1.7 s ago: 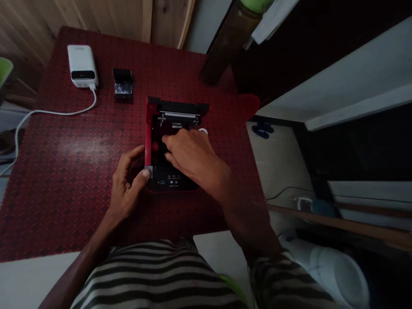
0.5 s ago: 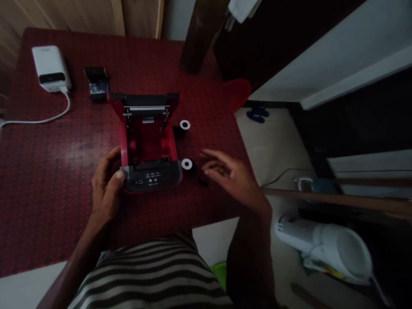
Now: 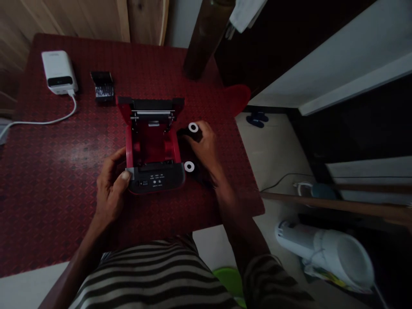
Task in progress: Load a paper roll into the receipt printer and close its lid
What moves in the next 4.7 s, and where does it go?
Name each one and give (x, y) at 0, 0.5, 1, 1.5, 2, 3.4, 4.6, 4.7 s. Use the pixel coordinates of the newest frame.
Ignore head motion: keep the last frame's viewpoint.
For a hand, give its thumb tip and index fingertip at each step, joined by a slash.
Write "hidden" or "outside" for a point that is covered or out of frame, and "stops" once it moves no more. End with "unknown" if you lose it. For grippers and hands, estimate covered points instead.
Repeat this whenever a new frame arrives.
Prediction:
black paper roll with white end: (192, 130) (162, 153) (147, 150) (149, 150) (148, 154) hidden (153, 159) (153, 159)
left hand: (130, 168)/(131, 149) (129, 169)/(130, 151) (129, 169)/(130, 151) (129, 169)/(130, 151) (126, 166)/(129, 149) (139, 161)/(134, 141) (133, 167)/(131, 152) (133, 167)/(131, 152)
right hand: (184, 136)/(188, 130) (174, 160)/(164, 145) (162, 152)/(148, 152) (158, 147)/(149, 153) (161, 158)/(151, 171) (167, 173)/(153, 168) (166, 185)/(177, 165) (166, 185)/(177, 165)

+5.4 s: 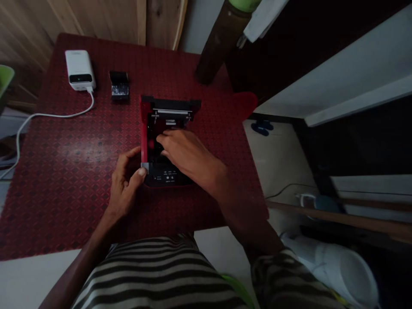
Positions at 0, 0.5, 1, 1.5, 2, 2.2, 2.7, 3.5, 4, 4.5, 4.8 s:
black paper roll with white end: (200, 167) (200, 167) (200, 167) (200, 167) (199, 167) (216, 163) (162, 147) (162, 148) (163, 148) (167, 151) (167, 154)
black paper roll with white end: (164, 145) (167, 145) (206, 129) (197, 135) stops
left hand: (146, 164)/(145, 150) (145, 164)/(144, 149) (143, 166)/(142, 149) (143, 166)/(143, 149) (143, 166)/(143, 149) (143, 165)/(143, 149) (144, 166)/(143, 150) (145, 167)/(145, 149) (143, 166)/(144, 149) (136, 102)/(137, 100) (145, 116)/(143, 123)
right hand: (162, 146)/(155, 150) (170, 146)/(164, 147) (198, 131)/(203, 128) (201, 152)/(203, 144) (194, 171)/(189, 163) (204, 169)/(203, 156) (170, 150)/(157, 151) (167, 144)/(156, 151) (169, 155)/(163, 168) (175, 155)/(167, 169) (180, 167)/(168, 170)

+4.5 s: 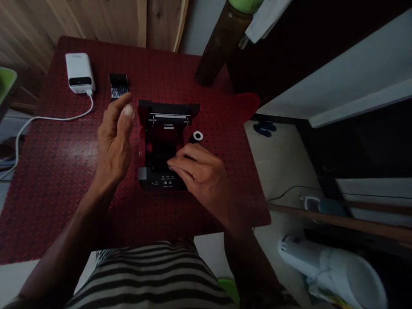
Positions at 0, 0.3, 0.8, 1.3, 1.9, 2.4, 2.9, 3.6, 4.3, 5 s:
black paper roll with white end: (165, 155) (165, 158) hidden hidden hidden (165, 149) (165, 149) (161, 150) (196, 176) (196, 176)
left hand: (132, 107)/(135, 103) (142, 120)/(141, 126) (150, 157)/(145, 139) (145, 166)/(142, 151) (145, 167)/(143, 152) (143, 167)/(142, 152) stops
right hand: (173, 160)/(165, 173) (178, 172)/(166, 175) (176, 174)/(167, 171) (182, 190)/(197, 161) (170, 188)/(183, 169) (185, 184)/(191, 164) (172, 139)/(170, 144) (161, 153)/(159, 154) (194, 181)/(188, 171) (191, 146)/(196, 134)

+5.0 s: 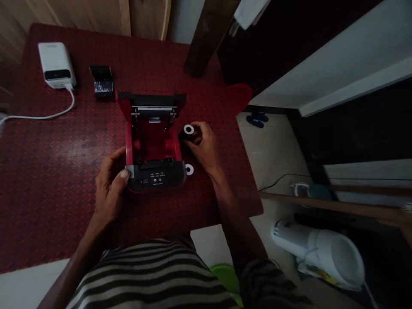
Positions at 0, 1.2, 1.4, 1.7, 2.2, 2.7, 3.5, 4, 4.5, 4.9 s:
black paper roll with white end: (187, 133) (143, 148) (145, 147) (147, 146) (150, 148) (144, 152) (152, 159) hidden hidden hidden
left hand: (128, 168)/(130, 150) (128, 168)/(129, 151) (128, 168)/(130, 150) (129, 168)/(130, 150) (129, 168)/(129, 150) (128, 168)/(129, 151) (135, 124)/(126, 127) (138, 154)/(131, 135) (131, 158)/(129, 143) (133, 166)/(131, 147)
right hand: (182, 141)/(186, 128) (163, 151)/(148, 152) (162, 154)/(147, 151) (161, 147)/(151, 149) (160, 148)/(149, 151) (159, 157)/(140, 169) (165, 169)/(155, 169) (166, 170)/(154, 168) (162, 184)/(169, 154) (161, 183)/(192, 149)

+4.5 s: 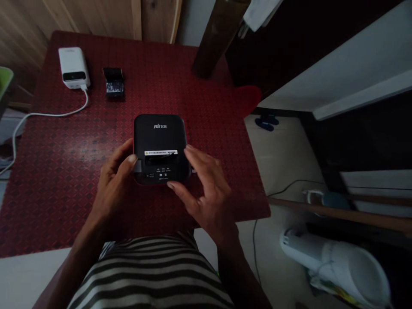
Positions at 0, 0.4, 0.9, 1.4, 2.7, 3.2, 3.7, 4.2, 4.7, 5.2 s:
black paper roll with white end: (192, 171) (192, 171) (192, 171) (192, 171) (192, 171) (192, 171) (192, 171) (192, 171) (206, 162) (165, 152)
black paper roll with white end: hidden hidden hidden (159, 149) (202, 137) (205, 126) (193, 130) stops
left hand: (139, 153)/(137, 140) (141, 161)/(139, 143) (140, 161)/(139, 146) (139, 161)/(137, 145) stops
right hand: (168, 178)/(176, 149) (167, 179)/(198, 145) (167, 180)/(198, 148) (184, 150)/(173, 146) (198, 139)/(199, 132) (194, 129)/(194, 127) (187, 138)/(183, 120) (204, 157)/(202, 137) (193, 168)/(198, 159) (171, 161)/(168, 148)

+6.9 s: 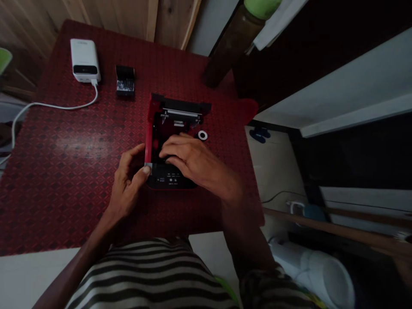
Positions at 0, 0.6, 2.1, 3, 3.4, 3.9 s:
left hand: (148, 165)/(146, 146) (155, 105)/(149, 108) (152, 163)/(148, 147) (151, 162)/(148, 146) stops
right hand: (167, 155)/(158, 165) (185, 161)/(173, 170) (177, 188)/(200, 162) (174, 184)/(190, 165) (207, 167)/(201, 156) (184, 142)/(175, 148)

